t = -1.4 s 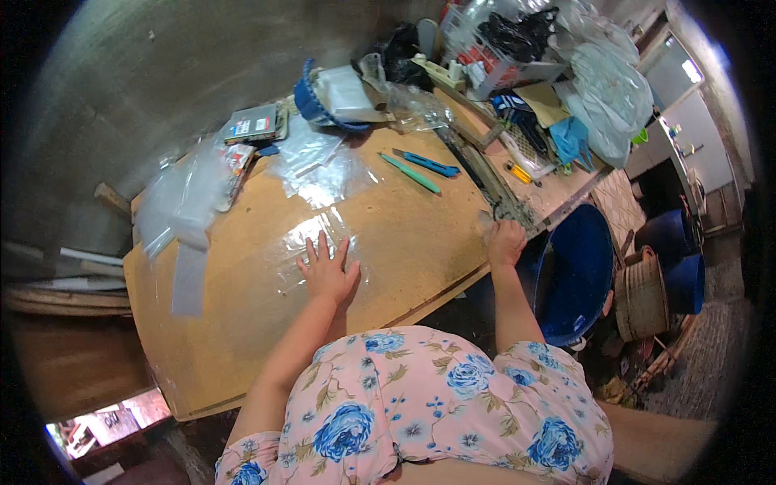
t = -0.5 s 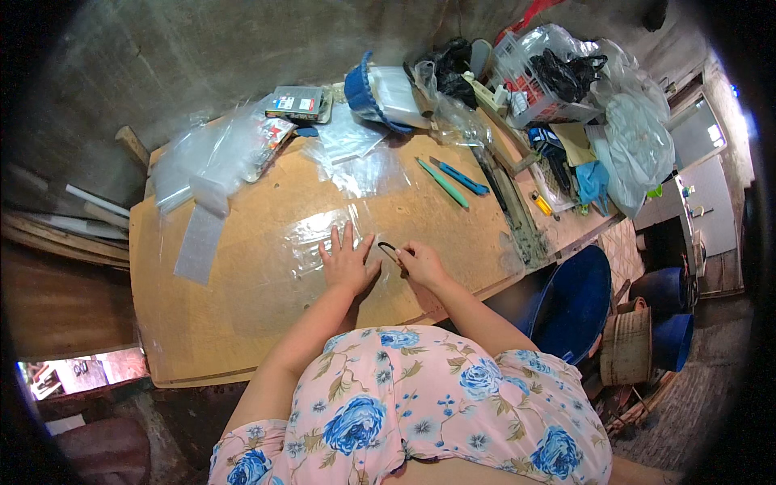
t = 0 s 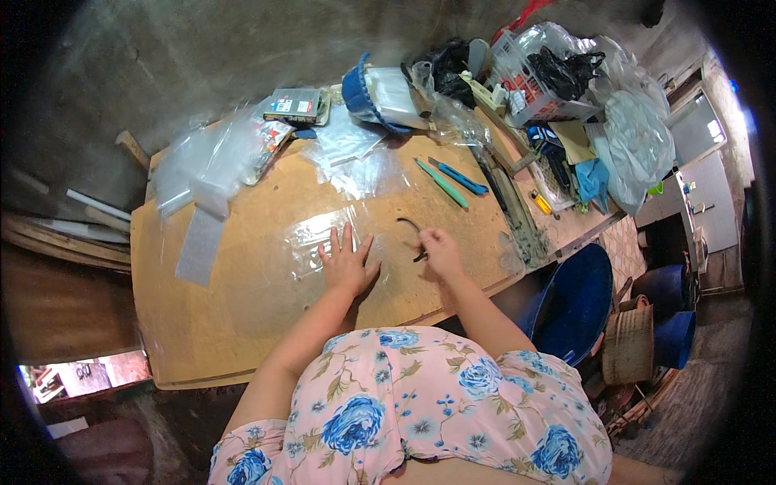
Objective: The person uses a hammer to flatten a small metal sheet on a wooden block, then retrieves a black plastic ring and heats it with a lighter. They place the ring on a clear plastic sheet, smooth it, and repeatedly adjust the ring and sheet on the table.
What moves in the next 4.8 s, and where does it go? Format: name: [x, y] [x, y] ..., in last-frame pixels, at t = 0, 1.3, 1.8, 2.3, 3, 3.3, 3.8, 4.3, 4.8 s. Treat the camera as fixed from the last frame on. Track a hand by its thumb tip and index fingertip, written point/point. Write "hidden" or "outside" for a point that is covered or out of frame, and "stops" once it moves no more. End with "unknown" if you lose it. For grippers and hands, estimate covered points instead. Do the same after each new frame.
curved black tool: [413, 226] [485, 229] [484, 224] [434, 229] [235, 297] [231, 299] [231, 297] [233, 297] [346, 240]
clear plastic sheet: [338, 250] [347, 213] [318, 271] [303, 268] [318, 260] stops
left hand: [377, 262]/[369, 236] [354, 154]/[348, 152] [240, 291]/[215, 280] [228, 305]/[217, 285] [227, 310]/[212, 291] [227, 310]/[212, 293] [227, 311]/[211, 293] [227, 311]/[212, 293] [244, 317]/[233, 295]
right hand: [423, 234]/[420, 241] [485, 240]/[479, 242] [494, 236]/[485, 235] [457, 233]/[449, 235] [259, 294]/[264, 298] [252, 295]/[259, 298] [251, 294]/[259, 295] [252, 294]/[260, 296] [369, 247]/[369, 248]

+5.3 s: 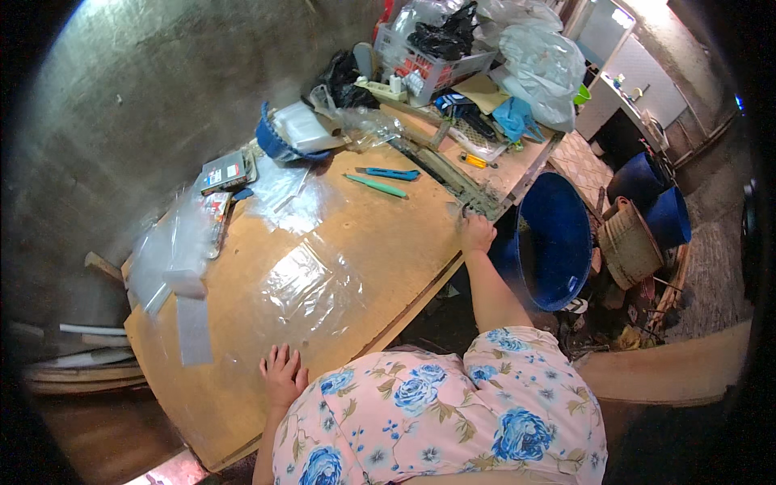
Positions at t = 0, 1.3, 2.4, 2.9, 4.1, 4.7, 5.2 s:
clear plastic sheet: [303, 297] [167, 375] [183, 372] stops
folded strip of plastic sheets: [192, 313] [192, 313] [189, 320] [231, 308] [282, 296] [314, 180] [231, 279]
clear plastic sheet: hidden hidden hidden hidden [224, 310] [239, 376] [239, 371]
left hand: [306, 372]/[296, 354] [148, 446]/[137, 436] [213, 378]/[184, 371] [232, 334]/[225, 308] [223, 309]/[238, 300] [191, 378]/[192, 371] [179, 348]/[180, 342]
right hand: [463, 223]/[468, 222] [132, 337]/[129, 336] [206, 329]/[204, 327] [233, 321]/[225, 311] [247, 271]/[257, 273] [255, 181]/[260, 182] [235, 349]/[228, 348]

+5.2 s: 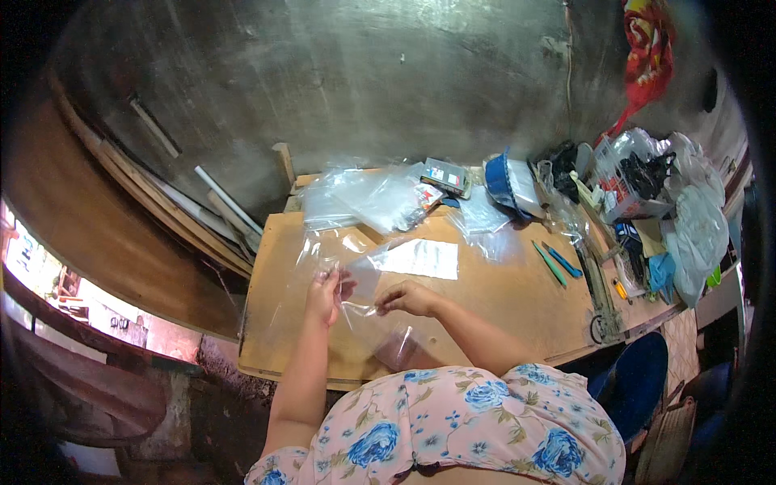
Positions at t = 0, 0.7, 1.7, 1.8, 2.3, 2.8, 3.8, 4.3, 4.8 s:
clear plastic sheet: [370, 321] [442, 275] [455, 308] [459, 306] [444, 316] [455, 314] [449, 324] stops
left hand: [333, 268]/[335, 265] [419, 262]/[416, 267] [422, 309]/[418, 296] [437, 328]/[432, 309] [414, 348]/[417, 316] [412, 348]/[414, 316] [489, 320]/[493, 301] stops
right hand: [385, 304]/[377, 299] [493, 262]/[479, 278] [497, 329]/[501, 332] [491, 323]/[495, 317] [484, 299]/[493, 279] [508, 276]/[509, 271] [516, 312]/[516, 299] [519, 332]/[518, 321] [520, 332]/[521, 321]

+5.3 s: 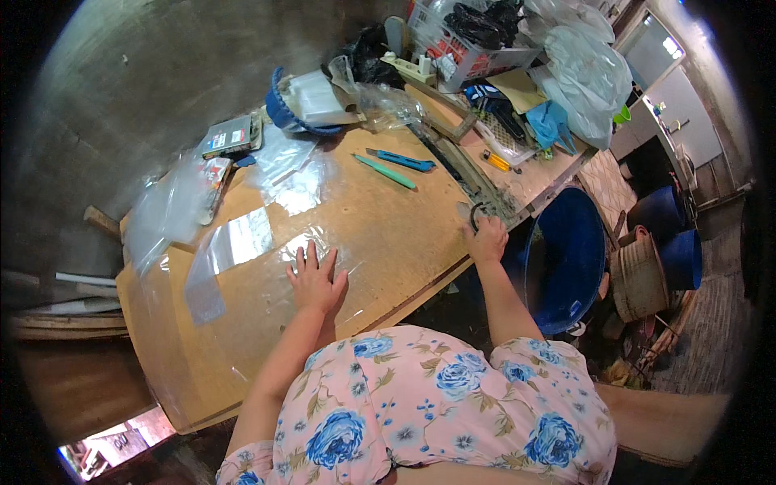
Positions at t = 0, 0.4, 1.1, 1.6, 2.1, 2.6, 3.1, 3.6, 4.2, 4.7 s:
curved black tool: [472, 216] [433, 229] [356, 255] [395, 213] [436, 210] [436, 214] [438, 209] [444, 201] [253, 298] [225, 336]
clear plastic sheet: [307, 291] [307, 291] [307, 291] [307, 291] [301, 269] [318, 242] [295, 257] [284, 306] [261, 321] [261, 321]
right hand: [468, 226]/[476, 222] [427, 230]/[429, 228] [369, 257]/[373, 259] [406, 223]/[402, 228] [445, 216]/[436, 218] [442, 221]/[438, 223] [447, 215]/[441, 220] [456, 209]/[447, 212] [274, 297]/[278, 301] [239, 331]/[246, 330]

